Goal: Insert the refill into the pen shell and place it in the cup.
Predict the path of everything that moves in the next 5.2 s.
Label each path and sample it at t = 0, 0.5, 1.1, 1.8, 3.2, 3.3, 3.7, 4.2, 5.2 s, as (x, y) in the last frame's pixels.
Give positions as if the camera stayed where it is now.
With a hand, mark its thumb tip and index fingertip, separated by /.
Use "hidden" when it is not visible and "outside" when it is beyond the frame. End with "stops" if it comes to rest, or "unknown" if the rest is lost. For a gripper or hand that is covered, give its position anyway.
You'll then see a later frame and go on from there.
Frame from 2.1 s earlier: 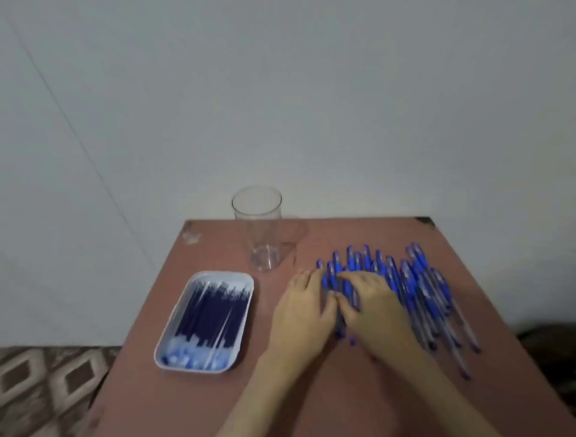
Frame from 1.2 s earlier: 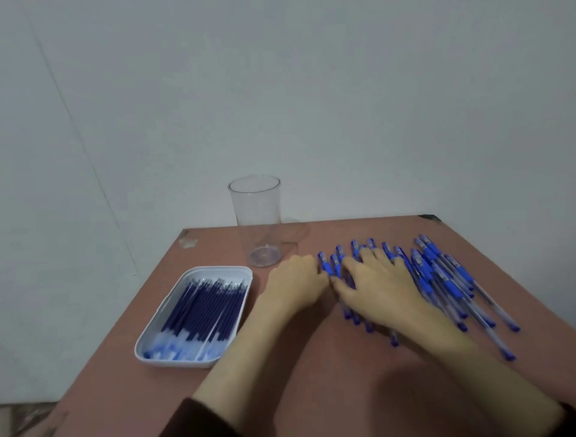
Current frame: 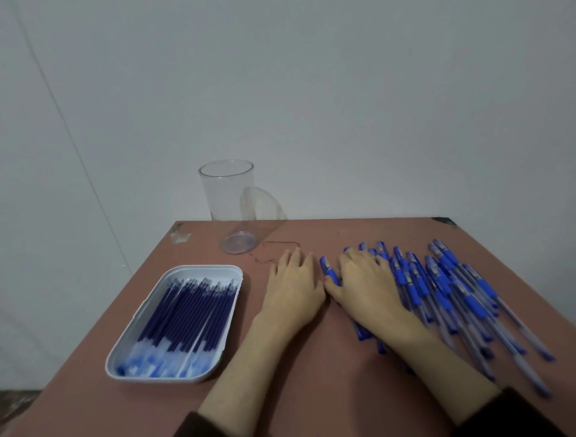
pen shell with blue grip: (339, 288) (366, 283) (363, 260) (383, 275) (349, 256) (355, 252) (354, 259) (375, 249) (360, 252)
clear pen cap with blue clip: (326, 265) (350, 260) (325, 247) (313, 274) (334, 311) stops
small metal pen cone: hidden hidden hidden (346, 267) (318, 237) (323, 229) (318, 238) (314, 257) (307, 292)
blue ink refill: hidden hidden hidden hidden hidden hidden hidden (330, 249) (307, 260)
left hand: (317, 271)/(310, 254) (324, 266)/(320, 247) (317, 238)/(322, 227) (307, 257)/(307, 266) (320, 226)/(318, 225) (321, 229)/(318, 218) (319, 238)/(316, 218) (315, 270)/(310, 267) (308, 236)/(312, 238)
right hand: (326, 269)/(337, 271) (353, 267)/(368, 270) (324, 245)/(322, 247) (345, 269)/(360, 267) (320, 245)/(310, 249) (327, 240)/(318, 244) (325, 248)/(316, 246) (351, 244)/(346, 232) (335, 250)/(332, 249)

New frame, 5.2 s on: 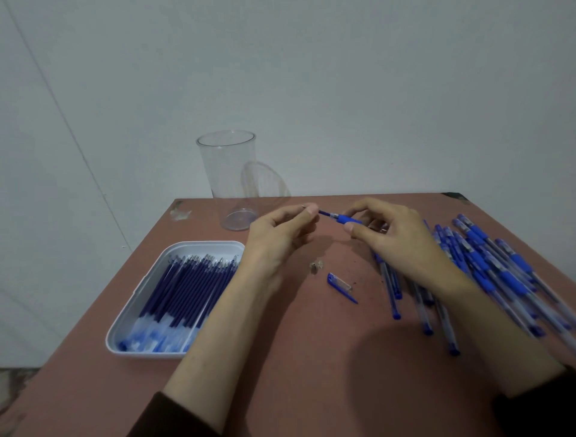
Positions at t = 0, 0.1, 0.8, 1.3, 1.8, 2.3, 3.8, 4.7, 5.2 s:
pen shell with blue grip: (369, 227) (379, 224) (354, 211) (341, 223) (344, 214) (315, 234) (356, 218) (357, 222) (357, 223)
blue ink refill: (326, 214) (321, 211) (308, 208) (312, 225) (316, 233) stops
blue ink refill: hidden hidden hidden hidden hidden hidden (261, 187) (272, 192) (273, 194)
left hand: (315, 208)/(319, 211) (298, 201)/(299, 204) (286, 203)/(288, 205) (283, 205)/(268, 183) (279, 208)/(271, 183) (218, 257)/(217, 259) (272, 186)/(258, 179) (280, 189)/(266, 184) (279, 190)/(265, 185)
right hand: (344, 223)/(341, 222) (354, 222)/(351, 218) (316, 209)/(329, 221) (318, 223)/(327, 233) (323, 215)/(318, 209) (299, 231)/(287, 223) (337, 214)/(327, 205) (329, 220)/(320, 209) (329, 221)/(320, 209)

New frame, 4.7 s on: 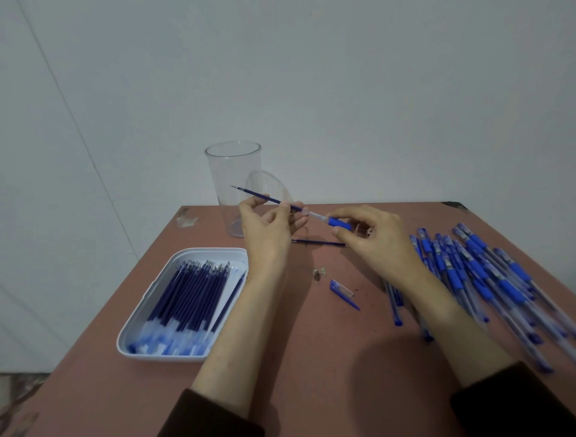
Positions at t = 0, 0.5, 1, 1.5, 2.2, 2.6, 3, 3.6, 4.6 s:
pen shell with blue grip: (359, 231) (359, 232) (354, 235) (365, 229) (361, 225) (363, 225) (354, 225) (346, 233) (345, 242)
small metal pen cone: (317, 276) (317, 276) (317, 276) (313, 249) (306, 209) (311, 206) (315, 208) (322, 191) (321, 197)
blue ink refill: (277, 201) (278, 203) (293, 206) (363, 222) (358, 223) (360, 223) hidden hidden hidden
left hand: (285, 198)/(271, 193) (284, 199)/(270, 194) (301, 205)/(286, 199) (333, 258)/(335, 246) (305, 212)/(298, 198) (310, 207)/(300, 193) (317, 209)/(306, 189) (322, 191)/(327, 195) (320, 197)/(335, 198)
right hand: (332, 228)/(323, 217) (332, 229)/(323, 217) (327, 229)/(323, 216) (356, 197)/(348, 195) (335, 215)/(331, 211) (336, 214)/(331, 210) (331, 215)/(322, 210) (335, 207)/(318, 211) (332, 211)/(315, 222)

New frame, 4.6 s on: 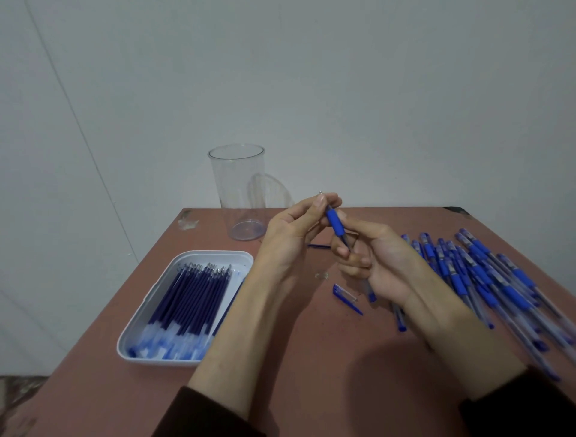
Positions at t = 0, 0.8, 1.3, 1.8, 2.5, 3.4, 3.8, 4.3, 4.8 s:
pen shell with blue grip: (348, 246) (374, 228) (373, 231) (365, 234) (353, 230) (216, 179) (219, 190) (224, 194) (228, 198)
clear pen cap with blue clip: (347, 298) (314, 232) (319, 234) (319, 228) (317, 212) (203, 145) (207, 156) (212, 162) (217, 168)
small metal pen cone: (324, 200) (333, 223) (333, 231) hidden hidden hidden hidden hidden hidden
pen shell with blue grip: hidden hidden hidden hidden (388, 292) (388, 292) (388, 292) (388, 292) (402, 290)
clear pen cap with blue clip: hidden hidden hidden hidden hidden hidden hidden (372, 251) (385, 257)
left hand: (323, 200)/(339, 201) (323, 234)/(315, 229) (323, 240)/(322, 231) (325, 232)/(325, 222) (272, 173)/(237, 142) (259, 182)/(222, 158) (264, 179)/(205, 146) (250, 178)/(224, 146) (333, 246)/(345, 240)
right hand: (335, 214)/(318, 225) (350, 228)/(343, 224) (352, 235)/(341, 230) (338, 229)/(331, 225) (333, 222)/(319, 214) (214, 155)/(208, 151) (214, 147)/(214, 149) (285, 138)/(275, 136) (375, 257)/(390, 252)

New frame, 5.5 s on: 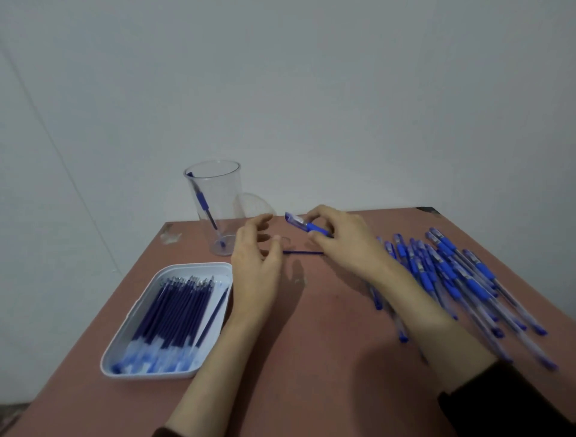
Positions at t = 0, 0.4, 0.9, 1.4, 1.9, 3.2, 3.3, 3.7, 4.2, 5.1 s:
pen shell with blue grip: (336, 239) (331, 252) (345, 246) (316, 257) (301, 252) (333, 243) (331, 244) (327, 246) (331, 249) (319, 245)
clear pen cap with blue clip: (297, 222) (290, 242) (326, 300) (329, 314) stops
small metal pen cone: hidden hidden (313, 228) (294, 221) (284, 230) (308, 278) (309, 290) stops
blue ink refill: hidden hidden hidden hidden hidden (310, 223) (306, 224) (303, 226) (294, 233) (295, 248)
left hand: (276, 236)/(276, 213) (284, 237)/(291, 231) (330, 281)/(322, 284) (291, 223)/(306, 224) (286, 218)/(284, 222) (309, 272)/(307, 268) (312, 286)/(315, 282) (313, 269)/(312, 258) (268, 221)/(269, 221) (250, 222)/(240, 215)
right hand: (311, 232)/(301, 226) (290, 238)/(284, 230) (328, 237)/(325, 232) (303, 231)/(297, 245) (289, 236)/(280, 236) (319, 227)/(318, 226) (317, 230)/(315, 229) (314, 232)/(310, 230) (315, 242)/(313, 238) (305, 244)/(310, 254)

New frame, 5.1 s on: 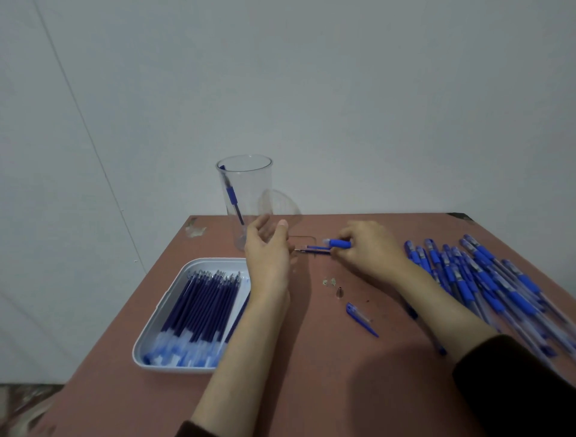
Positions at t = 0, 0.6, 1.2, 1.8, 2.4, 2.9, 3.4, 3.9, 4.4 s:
pen shell with blue grip: (360, 246) (349, 242) (344, 253) (352, 244) (367, 245) (367, 240) (361, 244) (373, 239) (375, 241)
blue ink refill: (237, 320) (237, 320) (237, 320) (261, 243) (288, 216) (286, 216) (300, 223) (371, 233) (373, 236)
left hand: (282, 219)/(271, 211) (277, 223)/(272, 211) (239, 254)/(250, 255) (262, 226)/(266, 230) (278, 210)/(273, 206) (276, 209)/(269, 204) (290, 214)/(288, 212) (334, 257)/(343, 244) (341, 276)/(343, 277)
right hand: (334, 245)/(340, 255) (323, 249)/(324, 252) (326, 250)/(326, 258) (322, 238)/(320, 227) (344, 238)/(336, 238) (346, 234)/(336, 229) (335, 239)/(328, 232) (359, 214)/(348, 208) (360, 216)/(351, 211)

